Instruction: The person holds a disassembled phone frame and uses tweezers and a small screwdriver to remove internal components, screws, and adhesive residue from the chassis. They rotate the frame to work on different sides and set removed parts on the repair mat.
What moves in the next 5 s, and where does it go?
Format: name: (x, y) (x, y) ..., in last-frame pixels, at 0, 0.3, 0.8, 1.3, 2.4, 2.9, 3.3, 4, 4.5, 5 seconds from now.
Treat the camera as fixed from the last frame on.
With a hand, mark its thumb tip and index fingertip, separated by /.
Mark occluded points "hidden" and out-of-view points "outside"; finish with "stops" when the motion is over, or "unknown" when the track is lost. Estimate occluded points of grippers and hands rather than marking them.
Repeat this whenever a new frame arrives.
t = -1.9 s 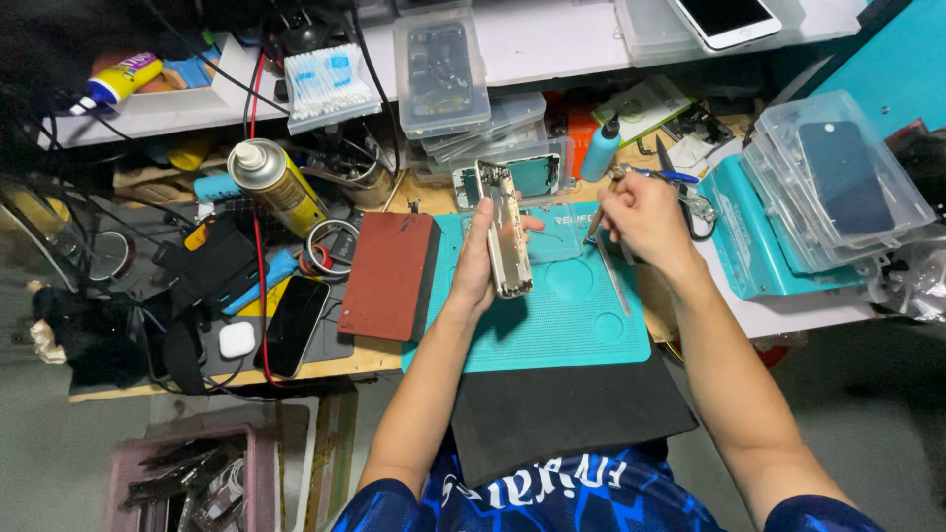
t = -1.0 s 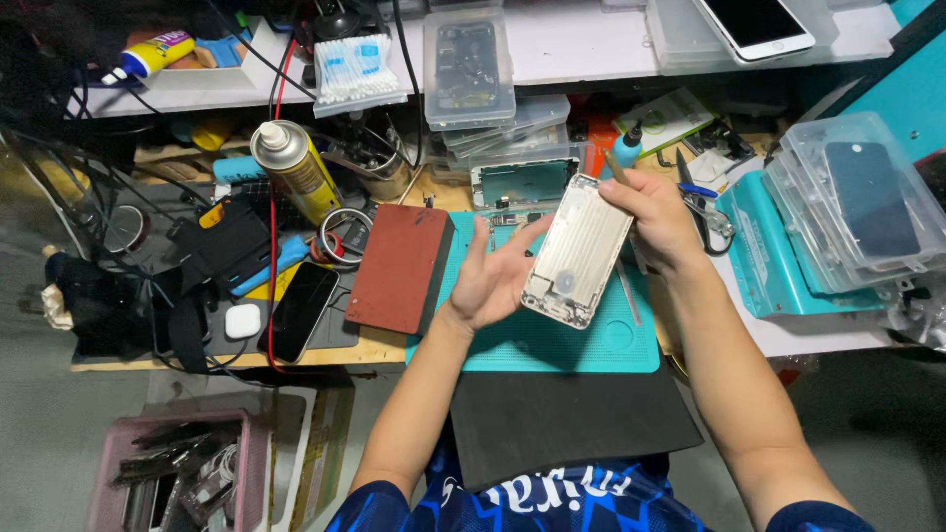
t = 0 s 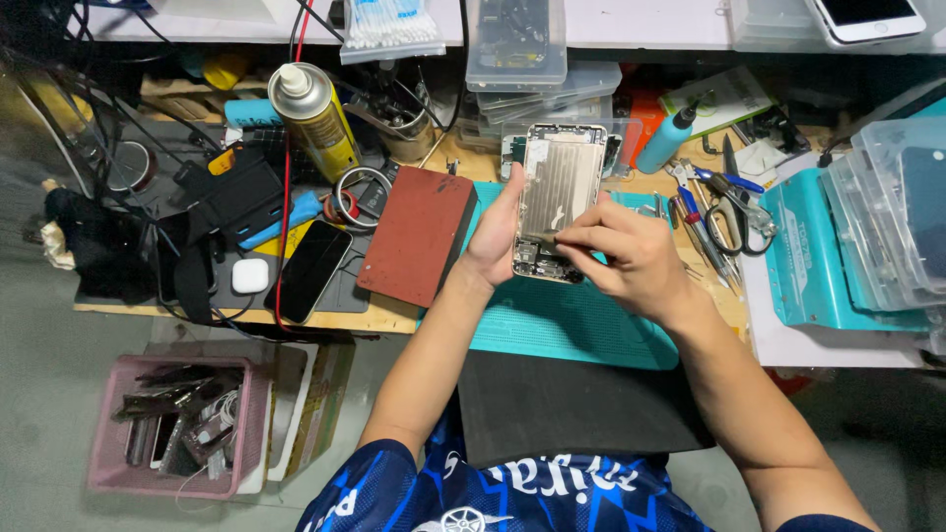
silver phone chassis: (559, 204) (564, 204) (564, 203) (560, 197) (567, 189) (549, 191) (546, 193) (543, 191) (471, 187) (498, 210)
small gold screwdriver: (569, 241) (573, 244) (573, 242) (569, 237) (584, 226) (567, 230) (569, 232) (572, 232) (612, 182) (591, 186)
left hand: (516, 164)/(575, 171) (523, 164)/(586, 172) (523, 164)/(588, 174) (521, 158)/(593, 166) (531, 149)/(603, 161) (511, 155)/(582, 164) (505, 155)/(579, 160) (499, 155)/(571, 154) (438, 168)/(484, 146) (464, 181)/(517, 170)
right hand: (564, 251)/(561, 234) (567, 250)/(563, 235) (566, 249)/(562, 237) (559, 244)/(559, 227) (573, 231)/(572, 216) (560, 235)/(554, 222) (559, 231)/(552, 232) (561, 241)/(558, 229) (611, 189)/(605, 173) (587, 180)/(594, 190)

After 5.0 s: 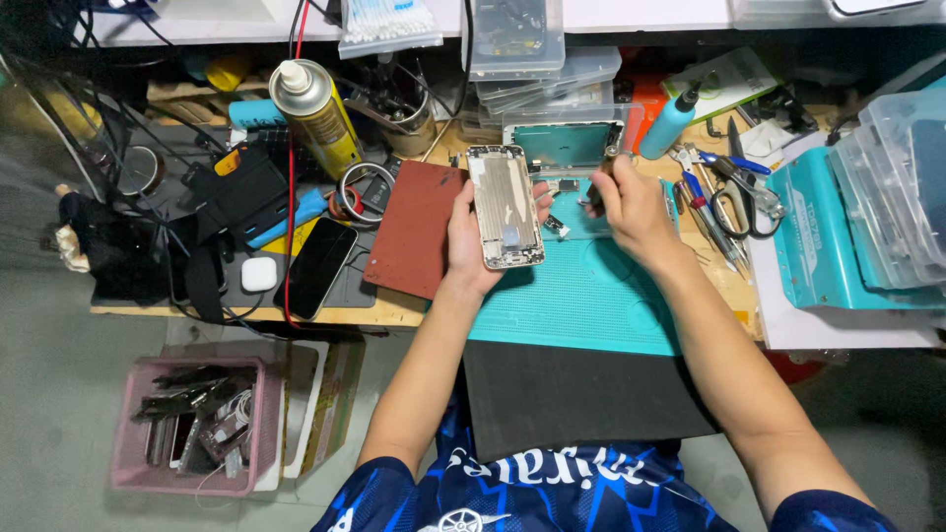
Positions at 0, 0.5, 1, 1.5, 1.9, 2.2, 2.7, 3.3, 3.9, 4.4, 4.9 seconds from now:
silver phone chassis: (506, 207) (549, 183) (574, 185) (580, 188) (579, 187) (578, 187) (576, 185) (568, 183) stops
small gold screwdriver: (600, 180) (643, 171) (594, 233) (597, 230) (591, 239) (591, 239) (588, 236) stops
left hand: (471, 180)/(525, 166) (512, 153)/(572, 146) (535, 147)/(608, 150) (542, 149)/(613, 151) (541, 148)/(613, 149) (539, 148)/(613, 150) (535, 146)/(609, 147) (527, 146)/(602, 149) (533, 150)/(602, 152) (527, 151)/(594, 151) (526, 146)/(593, 143)
right hand: (596, 174)/(603, 184) (641, 169)/(639, 169) (584, 241)/(585, 225) (586, 237)/(587, 222) (580, 246)/(581, 233) (578, 246)/(580, 233) (575, 243)/(577, 229) (570, 237)/(568, 230) (571, 236)/(570, 226) (570, 243)/(570, 230) (571, 230)/(567, 226)

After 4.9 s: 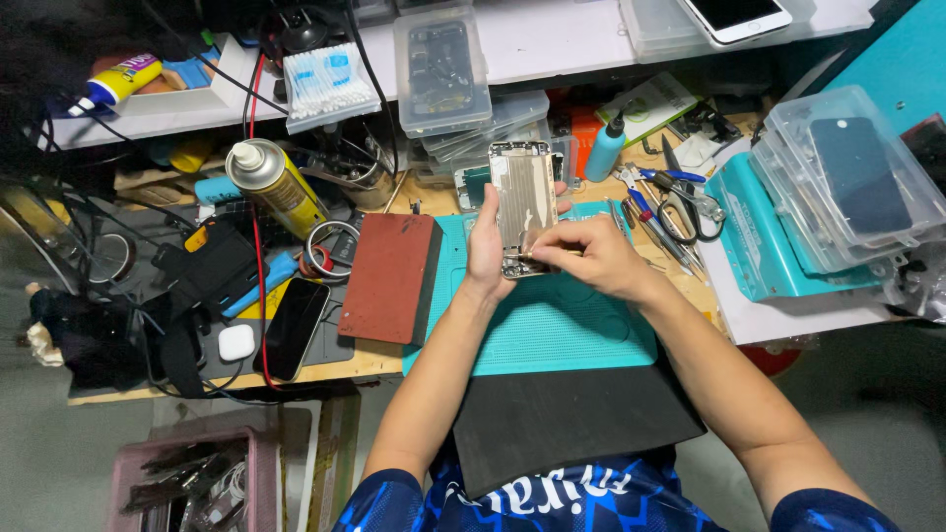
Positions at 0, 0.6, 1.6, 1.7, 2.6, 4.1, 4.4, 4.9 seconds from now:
silver phone chassis: (525, 210) (527, 211) (521, 214) (523, 214) (518, 207) (495, 221) (509, 226) (507, 231)
small gold screwdriver: (551, 253) (554, 254) (552, 255) (554, 255) (559, 254) (590, 208) (592, 220) (596, 199)
left hand: (484, 182)/(546, 171) (488, 184)/(548, 175) (481, 189)/(540, 175) (482, 190)/(540, 178) (475, 185)/(537, 171) (487, 220)/(487, 193) (533, 244)/(483, 192) (546, 254)/(474, 198)
right hand: (537, 253)/(533, 250) (541, 260)/(539, 257) (539, 258)/(533, 255) (539, 260)/(536, 257) (547, 259)/(539, 255) (575, 215)/(573, 206) (576, 220)/(590, 211) (606, 180)/(589, 199)

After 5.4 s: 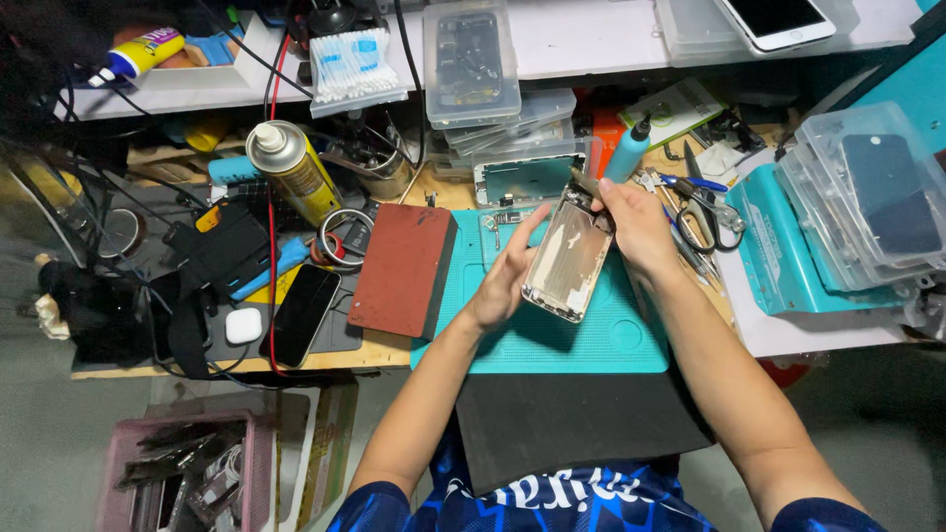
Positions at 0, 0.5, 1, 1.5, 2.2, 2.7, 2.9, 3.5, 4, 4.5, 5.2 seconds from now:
silver phone chassis: (572, 254) (547, 262) (545, 263) (547, 262) (545, 261) (546, 258) (542, 256) (536, 264) (534, 257) (544, 262) (544, 259)
small gold screwdriver: (590, 183) (603, 190) (568, 221) (566, 224) (565, 224) (562, 222) (559, 220) (558, 231) (558, 224) (565, 227) (568, 226)
left hand: (516, 258)/(548, 207) (539, 238)/(549, 214) (537, 227)/(547, 213) (536, 228)/(547, 211) (535, 226)/(546, 210) (533, 222)/(543, 208) (531, 223)/(541, 212) (537, 238)/(544, 221) (537, 231)/(544, 216) (549, 234)/(555, 222) (549, 232)/(558, 214)
right hand: (604, 181)/(593, 207) (607, 201)/(602, 185) (573, 223)/(574, 212) (570, 231)/(575, 219) (568, 230)/(572, 218) (568, 226)/(569, 215) (567, 227)/(567, 213) (554, 236)/(549, 229) (552, 229)/(547, 219) (572, 222)/(564, 229) (574, 223)/(564, 229)

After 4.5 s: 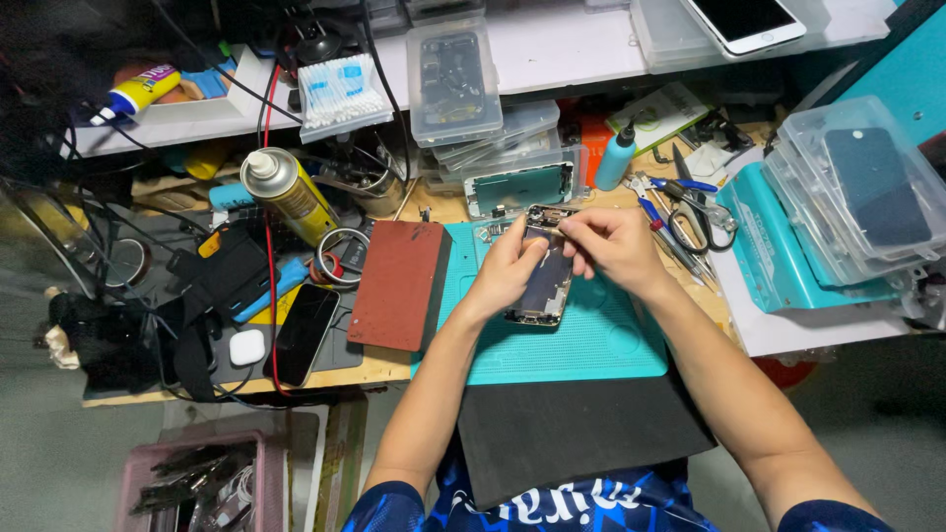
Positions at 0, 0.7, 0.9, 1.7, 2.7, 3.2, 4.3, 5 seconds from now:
silver phone chassis: (542, 267) (543, 265) (544, 264) (545, 266) (491, 255) (481, 247) (542, 263) (538, 269)
small gold screwdriver: (562, 232) (565, 231) (567, 233) (566, 231) (603, 219) (579, 208) (579, 227) (553, 252)
left hand: (547, 240)/(552, 227) (546, 238)/(554, 220) (546, 241)/(553, 224) (546, 242)/(551, 219) (472, 226)/(489, 217) (420, 217)/(474, 194) (514, 193)/(577, 222) (511, 199)/(560, 215)
right hand: (568, 227)/(561, 234) (570, 228)/(560, 234) (568, 235)/(562, 227) (566, 233)/(556, 234) (632, 214)/(587, 205) (572, 219)/(571, 222) (568, 231)/(571, 219) (547, 257)/(549, 245)

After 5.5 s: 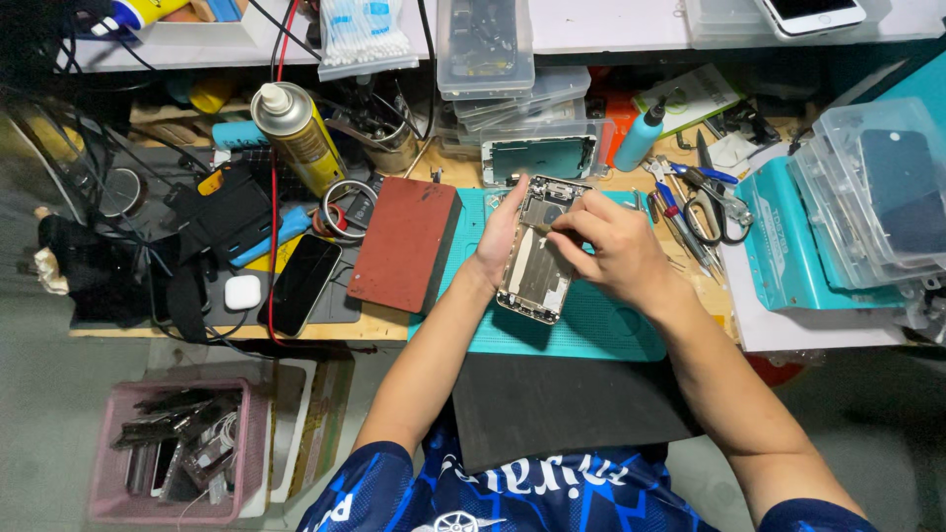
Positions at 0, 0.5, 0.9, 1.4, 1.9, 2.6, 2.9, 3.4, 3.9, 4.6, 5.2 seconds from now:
silver phone chassis: (542, 250) (545, 250) (551, 239) (551, 239) (554, 239) (565, 238) (564, 237) (560, 237) (547, 233) (485, 222) (487, 224)
small gold screwdriver: (562, 233) (561, 234) (565, 224) (567, 226) (574, 225) (591, 226) (590, 226) (579, 223) (609, 225) (616, 209) (596, 193)
left hand: (523, 177)/(570, 197) (518, 178)/(572, 205) (524, 169)/(579, 194) (520, 168)/(581, 195) (527, 170)/(590, 203) (537, 171)/(593, 196) (535, 170)/(590, 195) (531, 166)/(594, 200) (512, 165)/(578, 193) (431, 172)/(504, 175) (432, 176)/(502, 172)
right hand: (554, 239)/(560, 226) (552, 240)/(561, 232) (559, 231)/(564, 219) (558, 234)/(564, 216) (569, 230)/(566, 215) (583, 229)/(574, 220) (580, 229)/(572, 220) (575, 226)/(562, 224) (594, 230)/(587, 218) (598, 222)/(590, 206) (589, 195)/(589, 198)

